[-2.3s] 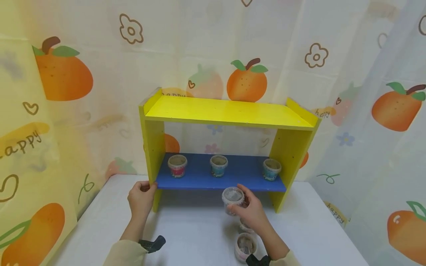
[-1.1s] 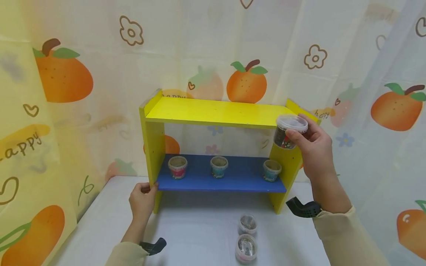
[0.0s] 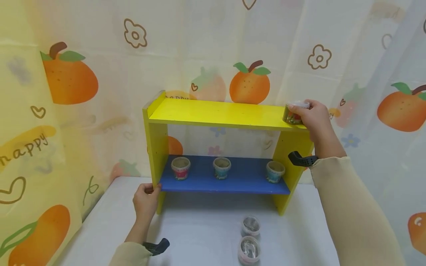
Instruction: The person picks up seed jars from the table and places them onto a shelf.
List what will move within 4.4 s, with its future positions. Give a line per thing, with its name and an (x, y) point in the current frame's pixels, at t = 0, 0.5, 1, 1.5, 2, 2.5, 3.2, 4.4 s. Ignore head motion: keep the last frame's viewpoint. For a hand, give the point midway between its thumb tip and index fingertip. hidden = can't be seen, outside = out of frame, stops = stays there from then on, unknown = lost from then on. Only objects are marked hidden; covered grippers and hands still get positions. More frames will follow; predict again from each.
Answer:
right hand: (290, 103) (290, 101) (290, 101) (290, 100) (291, 100) (303, 99) (280, 161) (247, 221)

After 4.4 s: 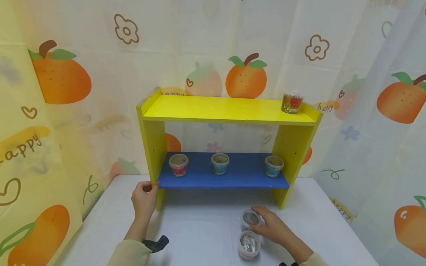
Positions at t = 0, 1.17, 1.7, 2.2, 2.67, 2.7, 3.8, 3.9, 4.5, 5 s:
clear lidded seed jar with red label: (250, 220) (252, 217) (252, 217) (252, 218) (253, 218) (253, 218) (258, 185) (258, 179) (254, 140) (253, 112)
right hand: (245, 216) (247, 216) (247, 216) (247, 215) (249, 214) (249, 213) (254, 180) (254, 173) (250, 132) (249, 105)

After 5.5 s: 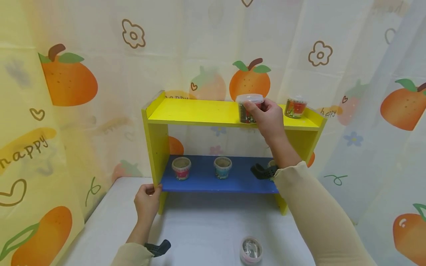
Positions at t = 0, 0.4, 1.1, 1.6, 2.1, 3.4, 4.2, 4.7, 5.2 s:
clear lidded seed jar with red label: (249, 109) (243, 108) (240, 107) (238, 104) (234, 102) stops
right hand: (244, 103) (237, 105) (234, 105) (232, 106) (229, 104) (232, 105) (246, 141) (242, 204) (245, 243)

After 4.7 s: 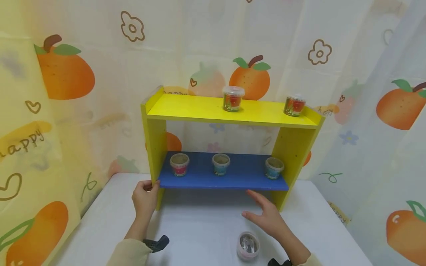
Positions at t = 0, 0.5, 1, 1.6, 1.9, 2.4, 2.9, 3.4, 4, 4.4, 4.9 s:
clear lidded seed jar with red label: (248, 246) (248, 246) (248, 246) (248, 246) (247, 246) (247, 246) (247, 244) (245, 240) (242, 208) (238, 176) (224, 139)
right hand: (240, 200) (242, 239) (242, 240) (242, 240) (243, 242) (242, 242) (241, 239) (239, 231) (236, 204) (232, 172) (219, 136)

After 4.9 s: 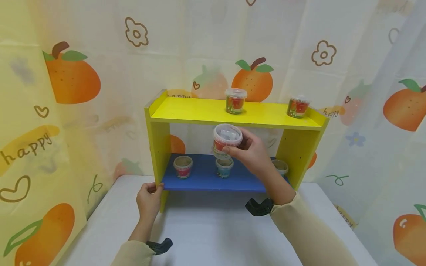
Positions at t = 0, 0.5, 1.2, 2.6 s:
clear lidded seed jar with red label: (226, 141) (209, 115) (189, 105) (180, 100)
right hand: (221, 138) (203, 112) (184, 103) (181, 109)

